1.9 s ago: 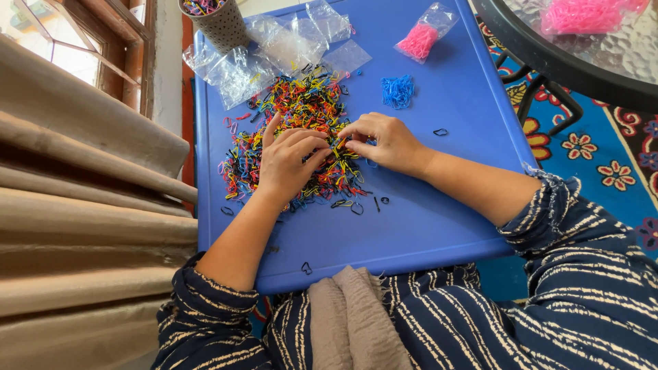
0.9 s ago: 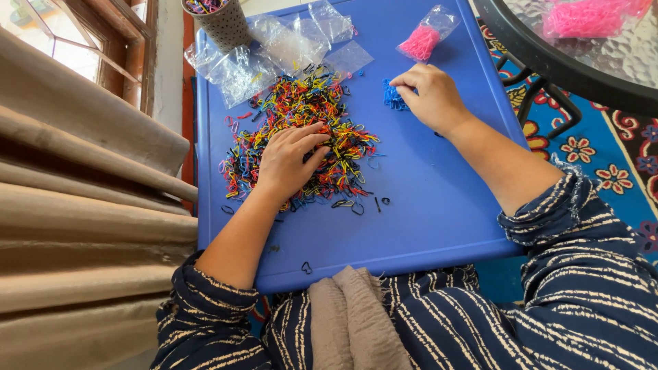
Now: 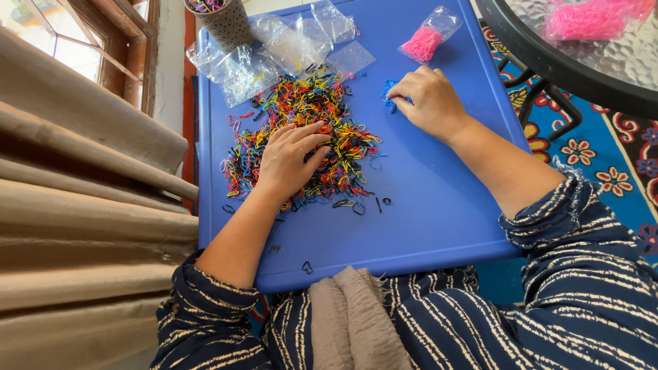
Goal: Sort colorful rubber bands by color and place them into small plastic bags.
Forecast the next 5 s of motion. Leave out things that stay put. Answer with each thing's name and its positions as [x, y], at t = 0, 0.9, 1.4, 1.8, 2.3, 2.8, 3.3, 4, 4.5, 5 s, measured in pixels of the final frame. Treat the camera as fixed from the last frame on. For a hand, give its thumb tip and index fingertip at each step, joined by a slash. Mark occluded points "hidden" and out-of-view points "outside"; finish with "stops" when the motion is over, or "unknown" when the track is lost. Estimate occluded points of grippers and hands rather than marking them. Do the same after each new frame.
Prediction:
small blue rubber band: hidden hidden hidden hidden hidden [339, 149] [343, 142] [341, 143] [379, 100] hidden
left hand: [327, 147]/[329, 137] [319, 141]/[321, 136] [318, 143]/[320, 134] [322, 142]/[324, 123] [322, 142]/[320, 139] [333, 147]/[331, 145] [321, 147]/[326, 132] [328, 144]/[330, 141] [311, 133]/[305, 135] [313, 141]/[311, 127]
right hand: [395, 96]/[390, 99] [348, 142]/[344, 134] [344, 160]/[333, 135] [344, 168]/[330, 147] [346, 152]/[338, 139] [341, 152]/[343, 148] [347, 139]/[348, 138] [346, 146]/[346, 142] [386, 98]/[388, 97] [373, 151]/[379, 146]

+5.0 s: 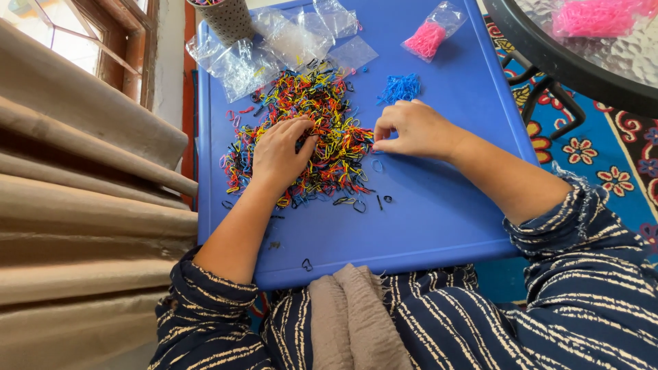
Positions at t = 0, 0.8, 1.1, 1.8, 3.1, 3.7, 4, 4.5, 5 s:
small blue rubber band: [377, 165] [374, 165] [380, 142] [393, 91] hidden hidden hidden hidden hidden
left hand: [315, 136]/[313, 123] [315, 136]/[313, 123] [311, 132]/[312, 112] [353, 193]/[362, 175] [330, 164]/[339, 158] [331, 152]/[332, 149] [333, 148]/[334, 146] [330, 155]/[341, 149] [338, 158]/[339, 156]
right hand: [375, 147]/[381, 142] [375, 170]/[378, 161] [373, 168]/[380, 163] [396, 89]/[397, 90] [350, 144]/[350, 142] [351, 144]/[349, 140] [343, 155]/[344, 142] [348, 143]/[352, 141] [347, 147]/[350, 145]

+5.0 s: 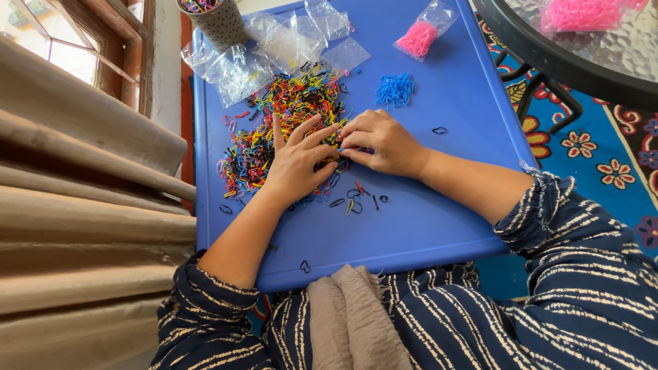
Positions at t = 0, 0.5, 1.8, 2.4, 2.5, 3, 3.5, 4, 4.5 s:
small blue rubber band: [339, 150] [341, 145] [373, 90] hidden hidden hidden hidden hidden hidden
left hand: [334, 160]/[334, 158] [326, 148]/[327, 147] [310, 132]/[307, 137] [315, 136]/[312, 137] [316, 137]/[312, 136] [320, 148]/[317, 141] [338, 150]/[334, 136] [330, 145]/[329, 142] [304, 121]/[307, 121]
right hand: [342, 149]/[344, 147] [343, 146]/[347, 143] [377, 94]/[380, 97] [362, 130]/[370, 127] [362, 141]/[369, 134] [358, 137]/[361, 134] [346, 144]/[346, 142] [341, 146]/[341, 144] [353, 114]/[347, 111]

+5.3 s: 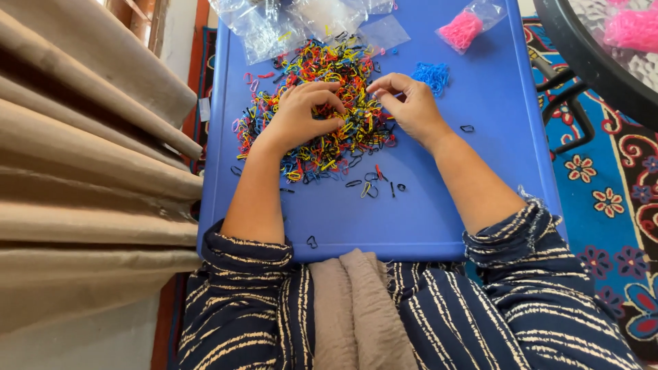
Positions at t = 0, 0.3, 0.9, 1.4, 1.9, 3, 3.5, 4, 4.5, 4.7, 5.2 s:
small blue rubber band: hidden hidden hidden [359, 109] [350, 116] [420, 70] hidden hidden hidden hidden hidden
left hand: [342, 121]/[344, 112] [343, 127]/[339, 120] [339, 121]/[337, 119] [345, 119]/[346, 118] [349, 120]/[348, 120] [330, 98]/[336, 96] stops
right hand: [377, 95]/[369, 90] [374, 109]/[362, 109] [352, 134]/[355, 126] [361, 112]/[360, 106] [350, 118]/[353, 111] [427, 75]/[423, 71] [416, 86]/[411, 83] [410, 92]/[403, 94] [401, 99]/[375, 89] [399, 98]/[387, 97] [384, 106]/[385, 101]

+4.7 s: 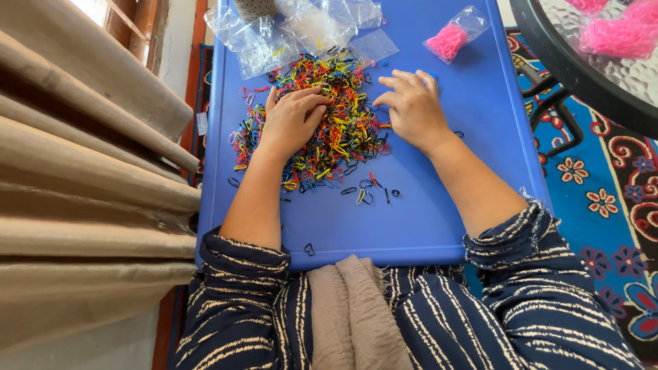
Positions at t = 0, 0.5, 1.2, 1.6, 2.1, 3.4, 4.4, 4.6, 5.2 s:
left hand: [323, 106]/[328, 101] [324, 107]/[327, 102] [324, 105]/[329, 97] [346, 110]/[346, 92] [346, 117]/[345, 112] [348, 132]/[346, 124] [350, 127]/[346, 124] [350, 147]/[343, 137] [347, 131]/[346, 130]
right hand: [391, 104]/[379, 104] [377, 112]/[378, 107] [377, 102]/[377, 97] [370, 107]/[367, 101] [361, 114]/[358, 109] [357, 125]/[354, 113] [358, 120]/[357, 117] [370, 114]/[365, 109] [369, 116]/[357, 115]

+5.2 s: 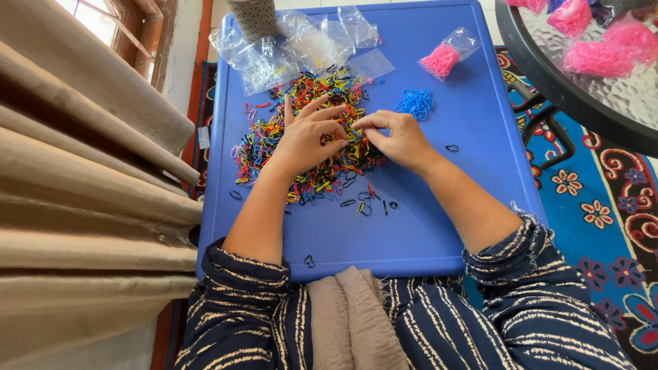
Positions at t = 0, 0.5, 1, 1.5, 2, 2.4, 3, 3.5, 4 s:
left hand: [345, 144]/[344, 142] [343, 140]/[340, 139] [348, 141]/[352, 126] [346, 142]/[349, 126] [341, 140]/[347, 128] [344, 141]/[356, 127] [349, 144]/[349, 140] [347, 141]/[343, 140] [347, 143]/[343, 142]
right hand: [366, 130]/[355, 128] [357, 139]/[353, 136] [390, 113]/[387, 110] [398, 120]/[395, 112] [408, 119]/[408, 115] [406, 123]/[408, 118] [395, 120]/[394, 117] [405, 122]/[407, 119] [418, 118]/[414, 112]

